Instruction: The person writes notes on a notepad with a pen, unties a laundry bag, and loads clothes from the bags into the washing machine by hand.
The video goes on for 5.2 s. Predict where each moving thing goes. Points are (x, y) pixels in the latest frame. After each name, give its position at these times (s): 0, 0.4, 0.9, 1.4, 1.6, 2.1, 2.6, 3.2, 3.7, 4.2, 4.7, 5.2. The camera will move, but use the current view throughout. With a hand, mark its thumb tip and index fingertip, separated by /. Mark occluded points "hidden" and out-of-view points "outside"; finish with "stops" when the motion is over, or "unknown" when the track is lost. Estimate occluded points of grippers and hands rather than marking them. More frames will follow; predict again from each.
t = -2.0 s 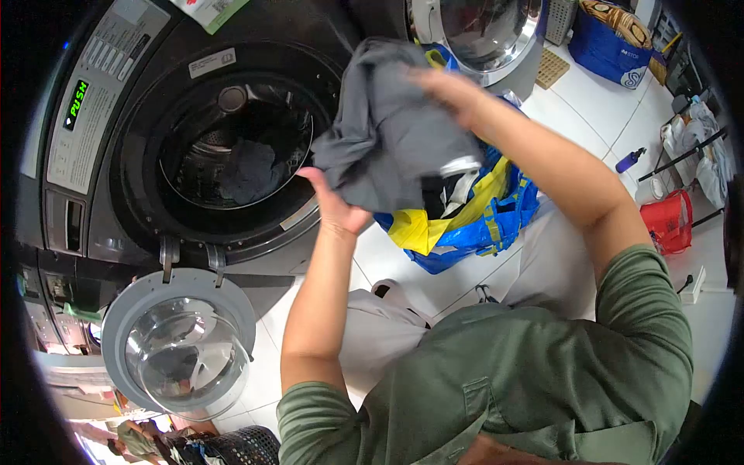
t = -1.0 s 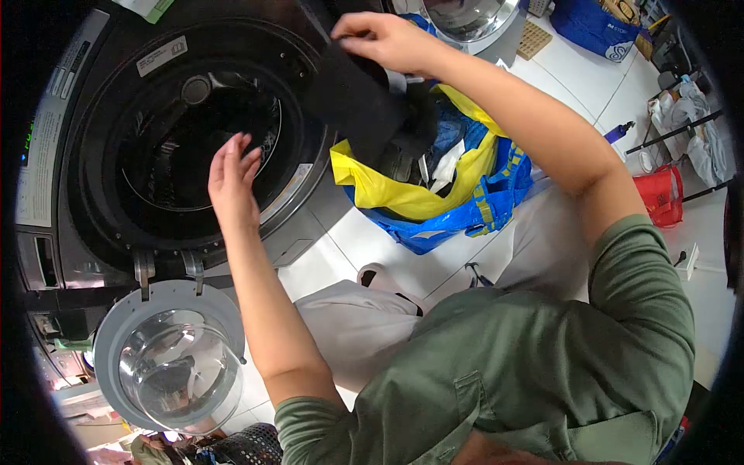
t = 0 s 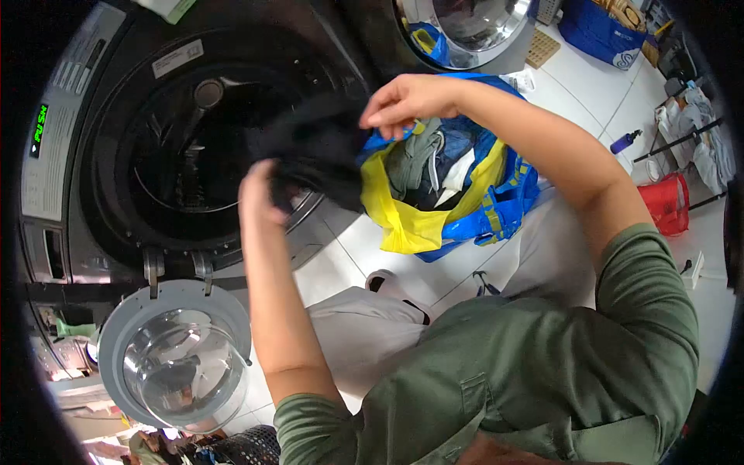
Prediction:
gray-green garment: (413, 160) (408, 165) (345, 137) (206, 160) hidden hidden hidden hidden hidden hidden hidden hidden
small navy garment: (435, 174) (435, 174) (432, 168) (430, 162) (430, 159) (360, 138) (248, 163) hidden hidden hidden hidden hidden
blue shorts with white trim: (456, 144) (456, 144) (456, 144) (456, 144) (456, 144) (415, 175) (326, 134) (240, 161) (272, 151) stops
black shorts: hidden hidden hidden hidden hidden hidden (430, 156) (441, 144) (361, 141) hidden hidden hidden
long black trousers: hidden hidden hidden hidden hidden hidden hidden hidden hidden (434, 161) (361, 109) (360, 144)
left hand: (265, 159)/(277, 153) (261, 143)/(274, 139) (396, 166)/(381, 138) (203, 184)/(211, 173) (256, 150)/(256, 139) (339, 126)/(342, 110) (184, 185)/(192, 169) (209, 171)/(210, 171) (332, 131)/(324, 122) (243, 151)/(241, 146) (408, 152)/(395, 126) (178, 176)/(187, 161)
right hand: (378, 129)/(373, 127) (418, 159)/(423, 141) (283, 78)/(271, 99) (445, 155)/(436, 143) (415, 131)/(406, 127) (362, 101)/(343, 87) (457, 163)/(441, 142) (463, 118)/(450, 108) (334, 83)/(302, 45) (456, 170)/(461, 156) (356, 30)/(335, 38) (440, 147)/(445, 138)

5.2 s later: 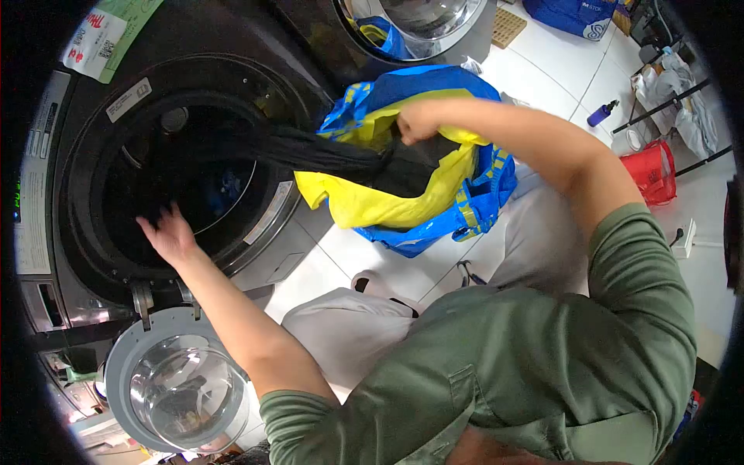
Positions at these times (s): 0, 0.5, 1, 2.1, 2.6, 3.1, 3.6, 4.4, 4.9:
long black trousers: (320, 153) (359, 151) (306, 113) hidden hidden hidden hidden hidden hidden
large black garment: hidden hidden (410, 162) (344, 116) (228, 148) (180, 170) hidden hidden hidden
slate gray garment: hidden hidden hidden hidden (420, 179) (411, 181) (397, 149) (337, 159) hidden
left hand: (151, 210)/(158, 193) (355, 182)/(335, 144) (258, 136)/(262, 132) (182, 166)/(172, 162) unknown
right hand: (404, 144)/(408, 134) (398, 109)/(388, 106) (337, 14)/(338, 17) (316, 6)/(334, 10) unknown

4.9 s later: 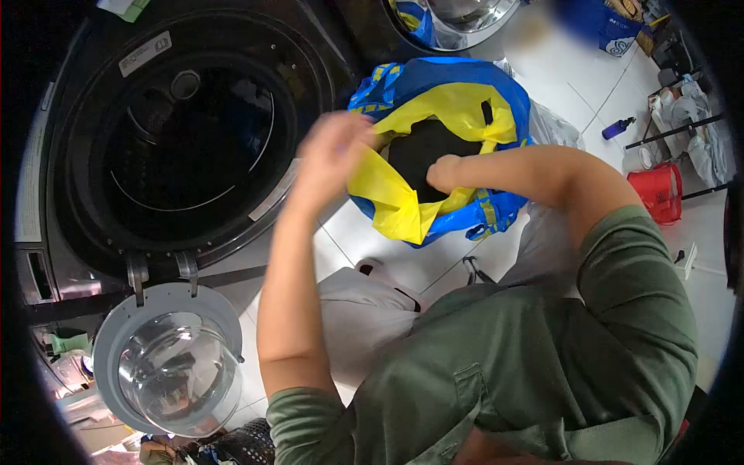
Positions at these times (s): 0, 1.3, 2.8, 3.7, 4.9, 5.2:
small black garment: (424, 157) (260, 169) hidden hidden hidden hidden
dark drawstring shorts: hidden (442, 175) (180, 151) (200, 151) stops
large navy garment: hidden hidden (430, 158) (336, 110) (323, 84) (310, 94)
left hand: (356, 143)/(353, 133) (234, 143)/(248, 137) (172, 161)/(182, 140) (291, 104)/(301, 88) (180, 164)/(198, 153) (170, 139)/(188, 110)
right hand: (443, 190)/(441, 180) (378, 160)/(383, 167) (437, 194)/(442, 181) outside outside outside

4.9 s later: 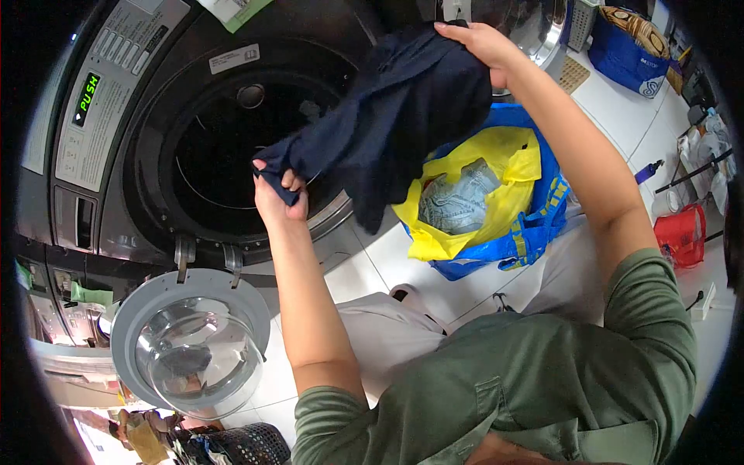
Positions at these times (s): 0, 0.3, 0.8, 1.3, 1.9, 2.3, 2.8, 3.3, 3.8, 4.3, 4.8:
large navy garment: (389, 116) (385, 123) (388, 139) (292, 160) hidden hidden hidden hidden hidden hidden hidden
light blue jeans: (457, 200) (457, 200) (457, 200) (457, 200) (460, 201) (449, 103) (473, 91) (502, 78) (366, 159) (210, 245) (200, 209)
yellow plastic bag: (477, 227) (477, 227) (477, 227) (477, 227) (477, 227) (460, 210) (472, 219) (488, 232) stops
left hand: (252, 163)/(270, 157) (264, 136)/(279, 116) (417, 176)/(395, 150) (241, 156)/(250, 145) (304, 131)/(311, 126) (429, 193)/(405, 139) unknown
right hand: (435, 28)/(432, 39) (396, 45)/(388, 29) (366, 92)/(343, 89) (426, 170)/(424, 161) (442, 227)/(445, 217) (447, 10)/(429, 31) unknown

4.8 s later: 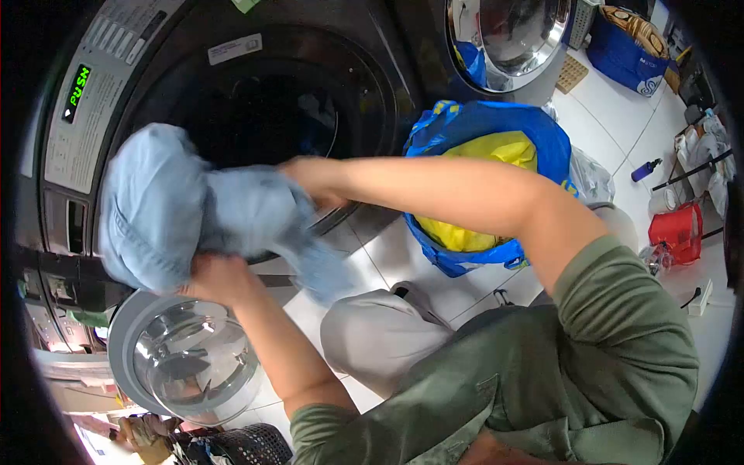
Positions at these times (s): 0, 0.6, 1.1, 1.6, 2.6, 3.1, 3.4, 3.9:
light blue jeans: (198, 209) (293, 163) stops
black floral garment: (474, 191) (474, 191) (481, 206) (467, 156) (428, 196) (410, 214) (264, 177) (227, 187)
yellow plastic bag: (482, 163) (482, 163) (485, 184) (483, 218) (483, 218) (483, 218) (483, 218) (479, 204)
left hand: (197, 225)/(171, 226) (425, 181)/(411, 191) (468, 261)/(452, 241) (432, 157)/(403, 119) unknown
right hand: (267, 195)/(262, 192) (496, 194)/(493, 192) (482, 211)/(484, 202) (414, 88)/(410, 81) unknown

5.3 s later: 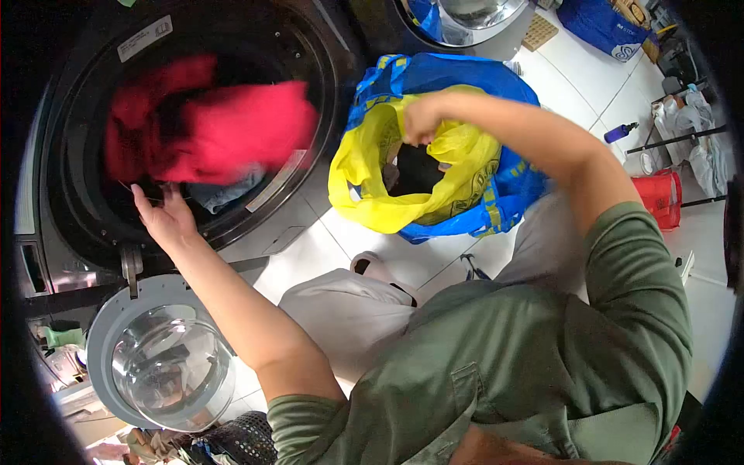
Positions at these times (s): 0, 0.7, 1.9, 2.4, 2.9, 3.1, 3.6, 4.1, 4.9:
red garment: (209, 126) (191, 132) stops
plain black garment: (415, 171) (413, 173) (372, 62) (292, 159) hidden hidden hidden hidden hidden
rust brown garment: hidden hidden (406, 185) (406, 185) (418, 176) (419, 185) (363, 84) (215, 113) (197, 102)
mauve garment: hidden hidden hidden hidden (384, 175) (384, 175) (384, 175) (384, 175) (378, 129)
yellow plastic bag: (413, 192) (421, 186) (406, 221) (406, 221) (406, 221) (406, 221) (406, 221) (406, 221) (426, 163)
left hand: (140, 179)/(149, 165) (404, 268)/(403, 243) (366, 102)/(383, 95) (249, 147)/(255, 134) (226, 130)/(234, 122) (225, 133)/(233, 125) (374, 127)/(348, 87) (156, 158)/(172, 146) (390, 196)/(365, 167)
right hand: (403, 144)/(415, 142) (423, 152)/(420, 148) unknown

